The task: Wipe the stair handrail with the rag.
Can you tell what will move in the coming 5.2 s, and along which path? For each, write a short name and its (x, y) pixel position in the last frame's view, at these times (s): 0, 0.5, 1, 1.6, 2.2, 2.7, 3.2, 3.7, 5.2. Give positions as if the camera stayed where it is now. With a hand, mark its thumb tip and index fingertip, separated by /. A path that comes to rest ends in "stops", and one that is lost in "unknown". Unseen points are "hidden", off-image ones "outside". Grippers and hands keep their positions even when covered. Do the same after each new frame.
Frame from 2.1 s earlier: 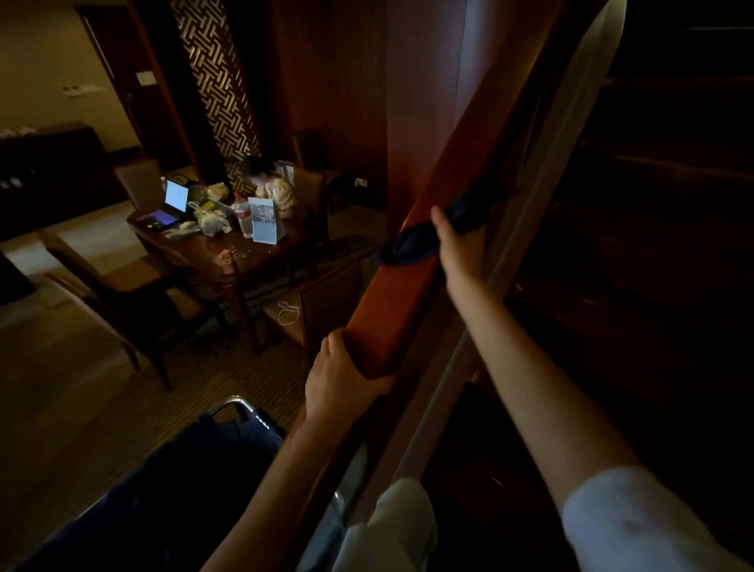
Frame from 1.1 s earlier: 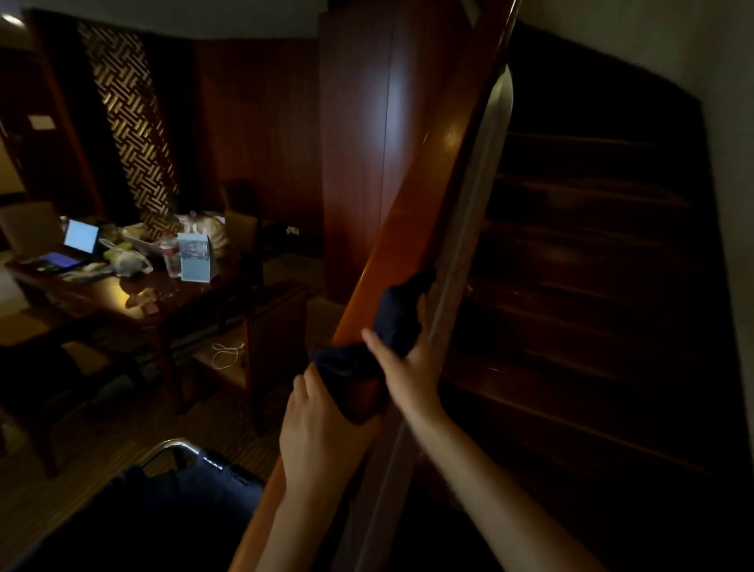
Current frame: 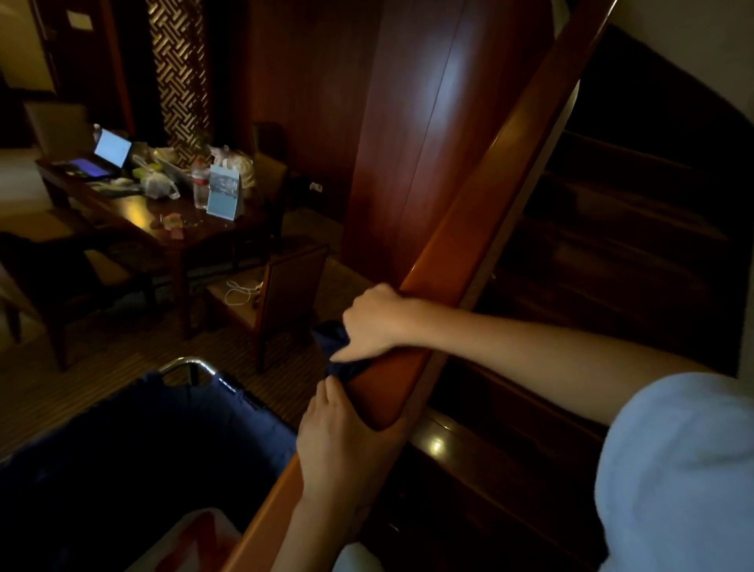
dark blue rag: (335, 342) (339, 377) (453, 263) (425, 338) (353, 455) (345, 422) (220, 536) outside outside
left hand: (416, 406)/(349, 373) (402, 427)/(347, 385) (393, 462)/(332, 391) (362, 489)/(307, 418) outside outside outside outside outside
right hand: (328, 350)/(358, 322) (336, 394)/(350, 366) (441, 258)/(493, 244) (408, 337)/(441, 327) (327, 474)/(389, 447) (330, 431)/(383, 393) (208, 553)/(256, 495) outside outside

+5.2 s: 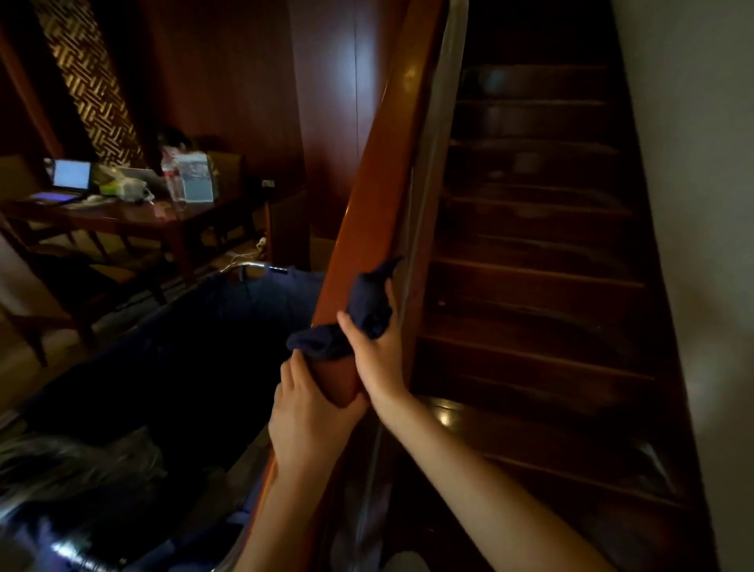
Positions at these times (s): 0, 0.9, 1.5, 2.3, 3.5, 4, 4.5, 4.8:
dark blue rag: (357, 314) (366, 247) (316, 278) (287, 380) (319, 538) (314, 506) outside outside
left hand: (364, 390)/(296, 344) (351, 468)/(278, 388) (350, 478)/(269, 398) (311, 555)/(274, 463) outside/(270, 548) outside/(250, 566) outside outside
right hand: (340, 318)/(379, 288) (357, 238)/(397, 218) (310, 278)/(337, 260) (275, 412)/(282, 352) (299, 569)/(321, 532) (296, 511)/(333, 488) outside outside

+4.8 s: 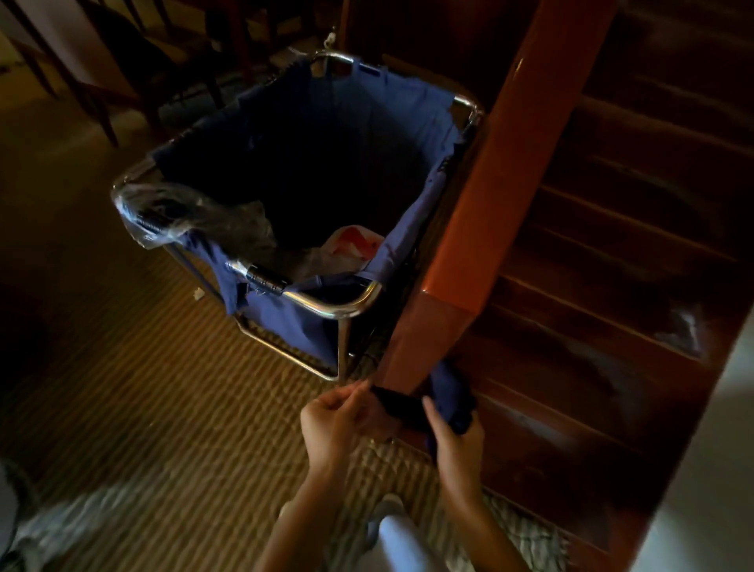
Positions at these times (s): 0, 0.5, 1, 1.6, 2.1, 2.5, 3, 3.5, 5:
dark blue rag: (436, 401) (382, 367) (429, 265) (450, 230) (418, 294) (408, 350) (404, 324) (409, 326) hidden
left hand: (367, 385)/(369, 390) (367, 356)/(394, 353) (421, 260)/(437, 250) (447, 230)/(458, 203) (420, 298)/(431, 278) (400, 336)/(414, 341) (399, 325)/(414, 316) (404, 321)/(419, 303) (373, 401)/(374, 386)
right hand: (423, 404)/(439, 393) (365, 396)/(399, 344) (473, 246)/(494, 213) (470, 248)/(485, 212) (471, 247)/(491, 218) (427, 361)/(469, 349) (396, 355)/(443, 359) (397, 358)/(442, 363) (387, 415)/(399, 405)

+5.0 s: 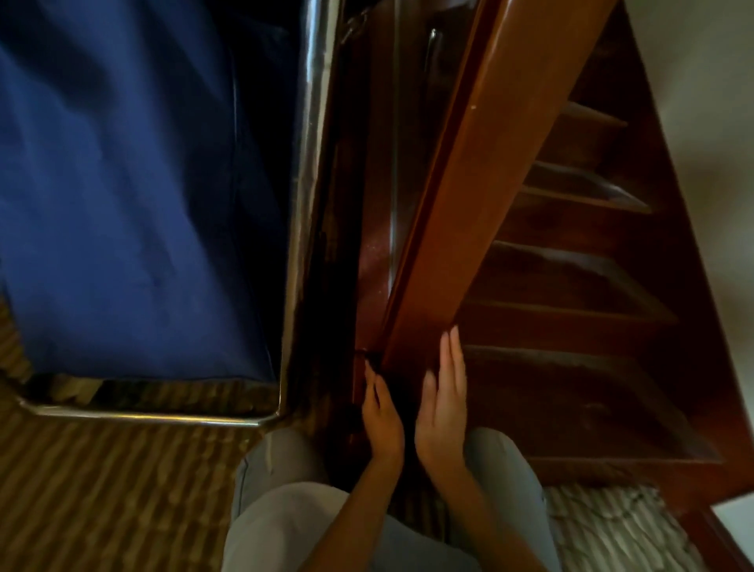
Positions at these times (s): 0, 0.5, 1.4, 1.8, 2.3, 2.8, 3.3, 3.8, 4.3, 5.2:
dark blue rag: hidden (394, 407) (468, 242) (411, 330) (501, 166) outside (540, 163) (451, 318) (372, 402) (335, 309)
left hand: (381, 377)/(369, 354) (394, 385)/(381, 359) (435, 270)/(432, 245) (372, 292)/(387, 265) outside outside (440, 212)/(427, 175) (374, 357)/(373, 326) (356, 420)/(361, 389) (319, 310)/(315, 302)
right hand: (432, 367)/(446, 333) (405, 410)/(392, 404) (471, 228)/(492, 232) (410, 344)/(395, 316) (464, 167)/(494, 121) outside (509, 161)/(550, 131) (437, 317)/(467, 293) (361, 416)/(391, 387) (343, 268)/(322, 285)

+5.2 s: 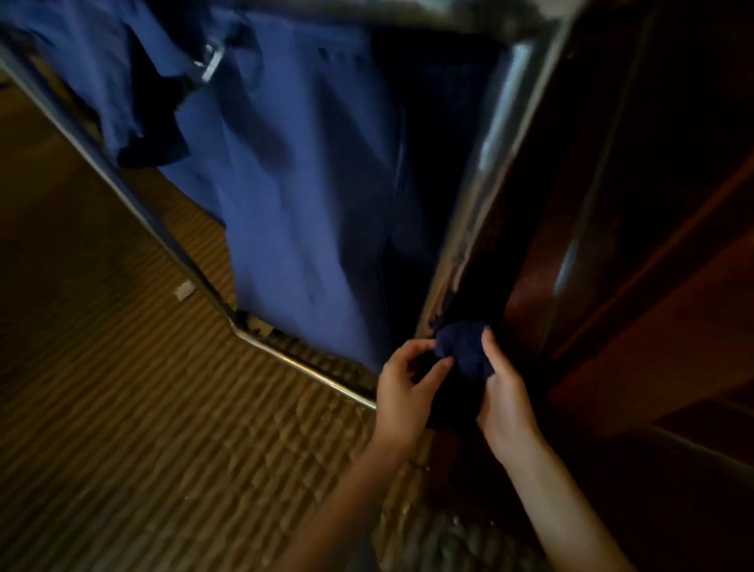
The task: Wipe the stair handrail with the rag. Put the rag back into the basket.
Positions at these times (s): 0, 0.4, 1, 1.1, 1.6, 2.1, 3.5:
dark blue rag: (461, 368) (419, 373) hidden hidden hidden outside outside
left hand: (444, 361)/(442, 351) (381, 337)/(375, 333) unknown
right hand: (482, 328)/(454, 338) (461, 326)/(424, 336) unknown

